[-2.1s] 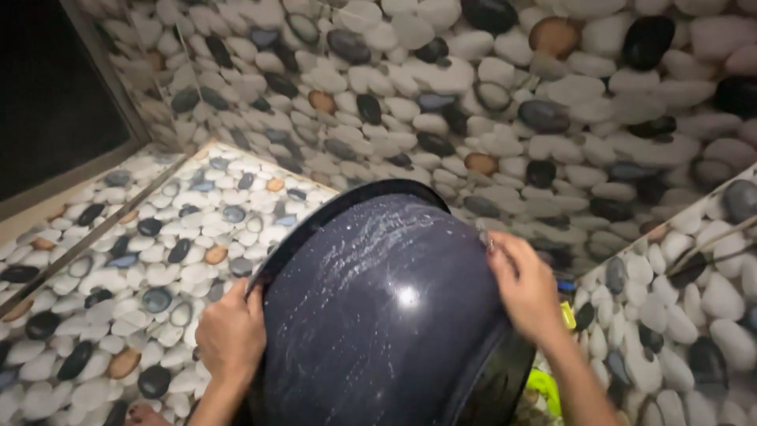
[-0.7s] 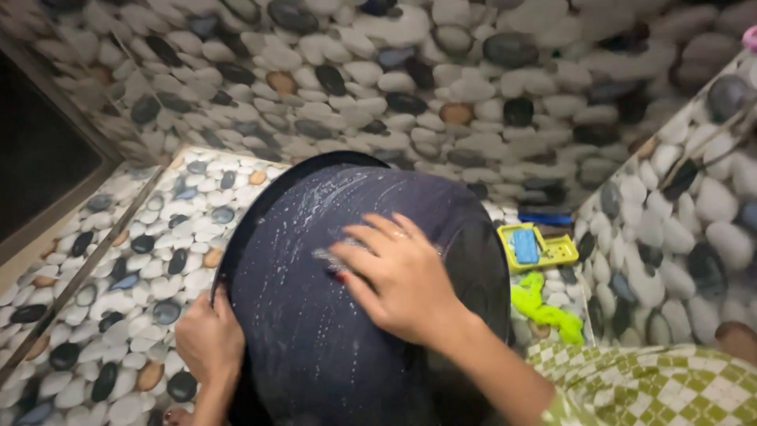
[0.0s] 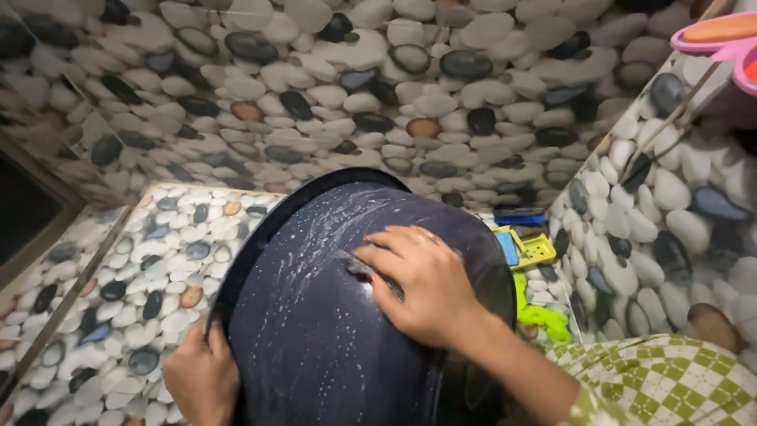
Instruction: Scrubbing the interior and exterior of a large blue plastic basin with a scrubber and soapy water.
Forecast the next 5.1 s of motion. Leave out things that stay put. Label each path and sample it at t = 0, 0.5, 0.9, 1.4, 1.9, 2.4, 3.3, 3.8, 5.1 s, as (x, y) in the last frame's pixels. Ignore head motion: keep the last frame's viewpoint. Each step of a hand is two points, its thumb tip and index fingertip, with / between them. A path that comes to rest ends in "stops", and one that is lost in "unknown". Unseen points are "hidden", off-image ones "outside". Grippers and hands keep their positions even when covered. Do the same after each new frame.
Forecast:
large dark blue plastic basin: (361, 308) (348, 297) (303, 270) (308, 274) (315, 291) (335, 322) (312, 304) (300, 316) (333, 320)
steel wool scrubber: (357, 265) (465, 191) (349, 199) (358, 203) (311, 218) (390, 177) (320, 239) (359, 206) (278, 294)
left hand: (216, 319)/(212, 327) (193, 322)/(200, 326) (214, 319)/(212, 331) (233, 346)/(227, 353) (271, 371)/(254, 383) (188, 354)/(205, 382) (155, 344)/(155, 373) (101, 364)/(116, 379) (162, 330)/(166, 361)
right hand: (376, 278)/(362, 252) (465, 198)/(468, 186) (352, 225)/(355, 197) (355, 211)/(361, 191) (283, 222)/(308, 207) (371, 175)/(381, 157) (334, 244)/(316, 225) (365, 214)/(354, 202) (289, 314)/(273, 286)

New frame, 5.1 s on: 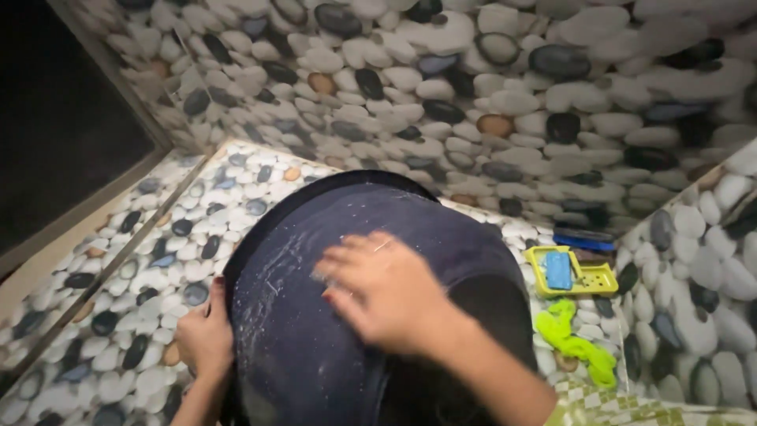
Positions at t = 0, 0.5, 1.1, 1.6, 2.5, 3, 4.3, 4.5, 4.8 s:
large dark blue plastic basin: (373, 310) (386, 308) (383, 329) (388, 311) (395, 307) (389, 308) (424, 315) stops
steel wool scrubber: (325, 278) (299, 316) (383, 260) (498, 238) (330, 330) (436, 233) (515, 220) (457, 229) (326, 305)
left hand: (221, 282)/(220, 310) (228, 281)/(229, 320) (237, 276)/(233, 303) (239, 271)/(235, 304) (248, 268)/(244, 292) (248, 268)/(242, 302) (277, 266)/(272, 284) (280, 263)/(275, 282) (285, 264)/(279, 284)
right hand: (332, 300)/(323, 269) (308, 334)/(299, 302) (386, 267)/(377, 249) (491, 216)/(486, 206) (349, 348)/(325, 315) (441, 240)/(431, 219) (508, 217)/(508, 222) (457, 230)/(460, 225) (335, 330)/(324, 312)

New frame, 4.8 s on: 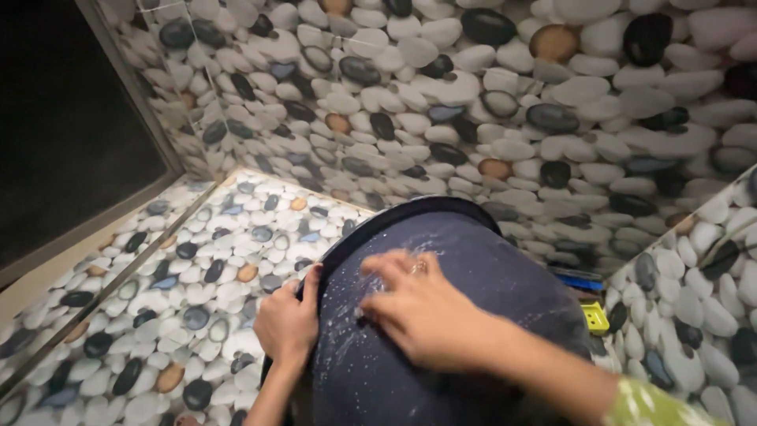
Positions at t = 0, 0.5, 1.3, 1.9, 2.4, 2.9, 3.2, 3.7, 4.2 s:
large dark blue plastic basin: (440, 322) (441, 312) (429, 307) (431, 314) (439, 306) (438, 316) (418, 313) (417, 320) (418, 306)
steel wool scrubber: (370, 298) (460, 212) (366, 231) (367, 234) (455, 204) (534, 267) (418, 262) (511, 249) (504, 230)
left hand: (317, 267)/(304, 288) (317, 268)/(308, 291) (314, 266)/(304, 286) (316, 264)/(304, 294) (310, 262)/(301, 289) (311, 268)/(301, 286) (291, 267)/(283, 287) (275, 276)/(273, 306) (257, 320)/(259, 310)
right hand: (380, 321)/(368, 305) (472, 227)/(466, 217) (415, 235)/(375, 228) (398, 234)/(373, 225) (463, 218)/(461, 211) (539, 267)/(520, 266) (434, 287)/(417, 257) (527, 260)/(513, 249) (500, 243)/(492, 215)

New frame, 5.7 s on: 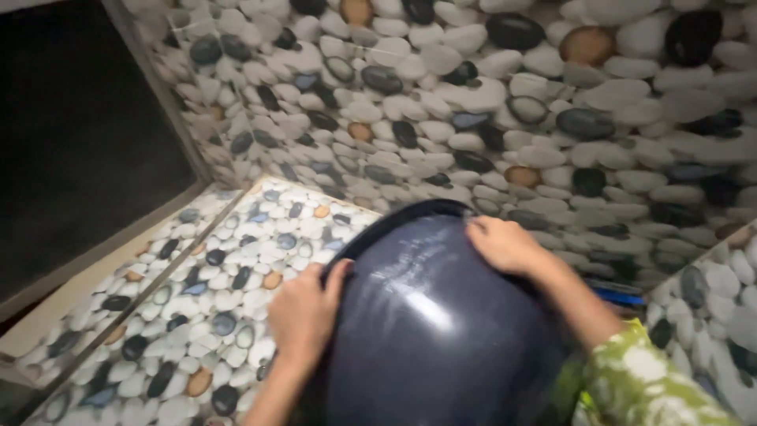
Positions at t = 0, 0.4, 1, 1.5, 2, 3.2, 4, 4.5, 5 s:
large dark blue plastic basin: (447, 325) (441, 328) (428, 320) (419, 341) (430, 335) (422, 340) (401, 331) (399, 340) (388, 339)
steel wool scrubber: (471, 222) (370, 267) (379, 235) (412, 218) (400, 277) (409, 322) (421, 329) (391, 304) (403, 316)
left hand: (343, 264)/(319, 281) (343, 260)/(334, 283) (331, 256)/(329, 276) (327, 257)/(320, 275) (330, 255)/(318, 274) (320, 247)/(307, 271) (292, 246)/(285, 273) (284, 247)/(274, 268) (273, 245)/(254, 264)
right hand: (468, 228)/(473, 225) (369, 291)/(368, 255) (380, 244)/(376, 228) (411, 217)/(424, 207) (410, 305)/(405, 265) (410, 347)/(398, 295) (432, 366)/(410, 311) (381, 325)/(375, 283) (391, 330)/(387, 288)

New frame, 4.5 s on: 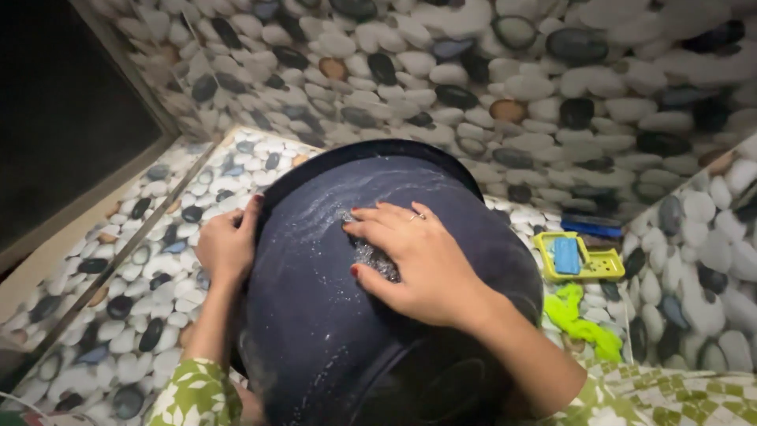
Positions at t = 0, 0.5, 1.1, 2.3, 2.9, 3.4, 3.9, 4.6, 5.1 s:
large dark blue plastic basin: (388, 286) (377, 286) (377, 282) hidden hidden hidden hidden (380, 254) (393, 256)
steel wool scrubber: (371, 251) (385, 262) (377, 256) (561, 217) (604, 293) (575, 244) (569, 188) (473, 170) (314, 332)
left hand: (258, 198)/(252, 222) (247, 197)/(231, 219) (245, 207)/(229, 232) unknown
right hand: (361, 274)/(352, 230) (372, 278)/(366, 234) (381, 267)/(373, 214) (550, 217)/(566, 214) (563, 294)/(573, 273) (573, 255)/(573, 242) (596, 163)/(583, 166) (473, 167)/(460, 164) (332, 336)/(313, 309)

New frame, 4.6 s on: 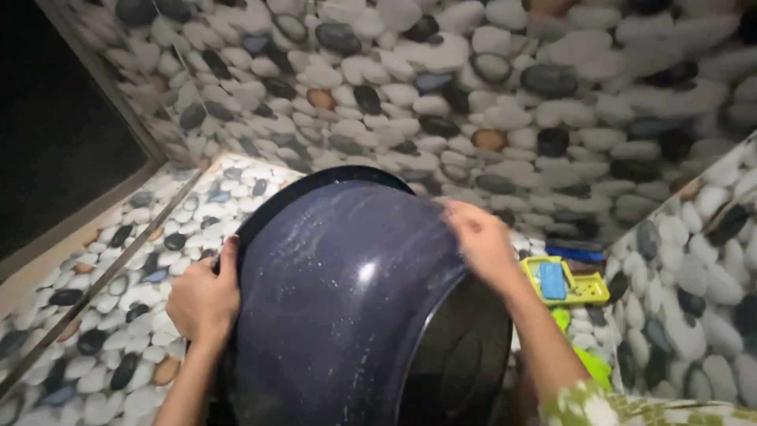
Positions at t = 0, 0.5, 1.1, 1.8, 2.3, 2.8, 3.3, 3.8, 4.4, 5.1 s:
large dark blue plastic basin: (367, 302) (378, 304) (366, 327) (377, 323) (373, 319) (372, 319) (368, 321) (371, 316) stops
steel wool scrubber: (450, 222) (304, 380) (344, 348) (323, 385) (322, 375) (443, 238) (486, 278) (381, 320) (487, 270) (439, 295)
left hand: (234, 238)/(218, 264) (255, 239)/(241, 258) (250, 240)/(238, 268) (252, 244)/(243, 266) (257, 238)/(241, 263) (254, 238)/(240, 263) (257, 240)/(243, 266) (257, 237)/(243, 254) (255, 236)/(240, 258) (251, 239)/(237, 261)
right hand: (450, 220)/(438, 217) (321, 384)/(304, 357) (360, 363)/(341, 331) (335, 401)/(320, 357) (346, 377)/(338, 323) (445, 254)/(448, 230) (481, 248)/(484, 231) (401, 327)/(395, 296) (469, 280)/(474, 278) (456, 305)/(459, 292)

